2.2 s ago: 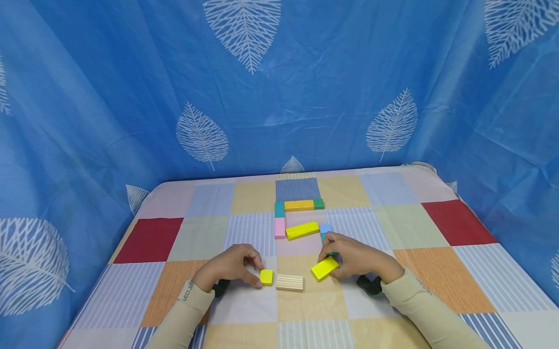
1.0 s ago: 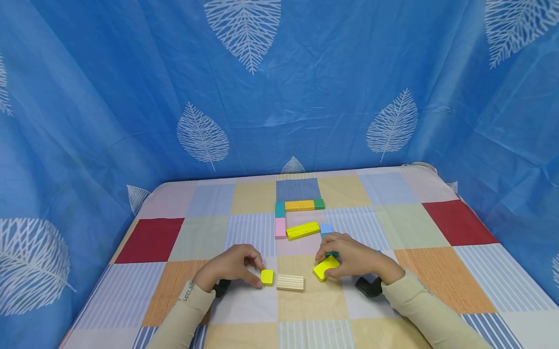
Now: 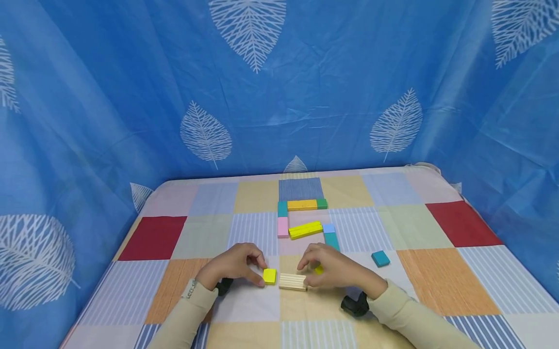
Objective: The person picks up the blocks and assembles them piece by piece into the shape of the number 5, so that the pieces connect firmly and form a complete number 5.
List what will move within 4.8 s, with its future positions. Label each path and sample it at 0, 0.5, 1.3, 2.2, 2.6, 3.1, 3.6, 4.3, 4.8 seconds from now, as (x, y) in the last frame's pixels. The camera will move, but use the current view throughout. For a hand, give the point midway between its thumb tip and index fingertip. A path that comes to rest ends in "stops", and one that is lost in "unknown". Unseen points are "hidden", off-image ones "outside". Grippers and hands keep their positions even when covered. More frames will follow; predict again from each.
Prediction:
striped natural wood block: (293, 281) (293, 281) (301, 278) stops
right hand: (304, 280) (301, 286) (308, 282) (311, 280) (311, 280) (318, 265) (340, 248) (370, 243) (381, 248)

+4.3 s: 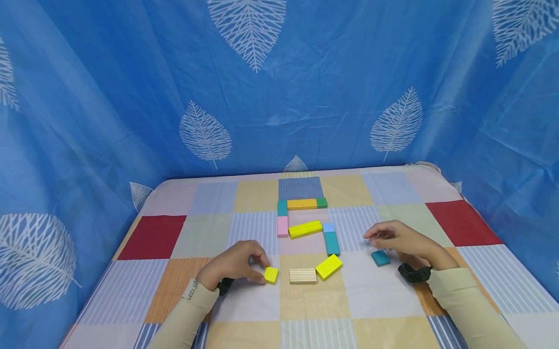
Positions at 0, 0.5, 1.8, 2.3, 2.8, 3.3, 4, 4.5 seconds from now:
small yellow square block: (271, 274) (275, 276) (282, 274) stops
small teal square block: (380, 258) (380, 258) (380, 258) (378, 257) (372, 256) (363, 250) (344, 244) (328, 243)
right hand: (370, 243) (381, 247) (387, 259) (385, 258) (380, 256) (369, 251) (349, 246) (333, 245)

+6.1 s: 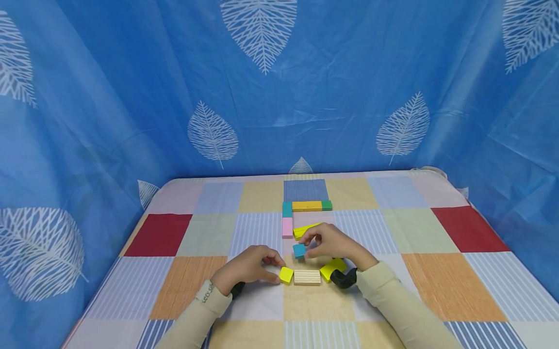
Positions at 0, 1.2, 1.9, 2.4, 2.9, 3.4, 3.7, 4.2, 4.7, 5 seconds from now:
left hand: (283, 278) (283, 278) (281, 270) (282, 262) (290, 255) (295, 255) (297, 257) (298, 259) (296, 259) (289, 259)
right hand: (304, 253) (306, 251) (328, 250) (336, 254) (339, 262) (340, 265) stops

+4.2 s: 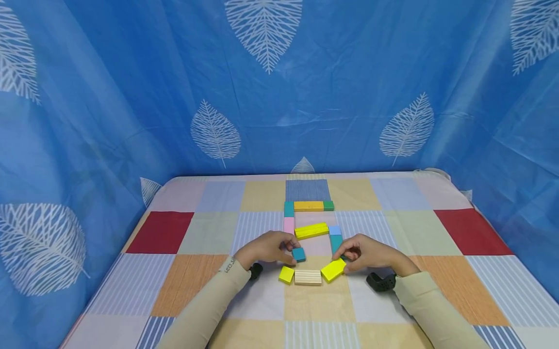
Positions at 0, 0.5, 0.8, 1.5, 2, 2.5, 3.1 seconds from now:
small teal square block: (299, 254) (297, 255) (290, 254) (277, 252) (276, 255) (276, 261) hidden
left hand: (299, 259) (297, 259) (290, 259) (276, 257) (273, 258) (275, 262) unknown

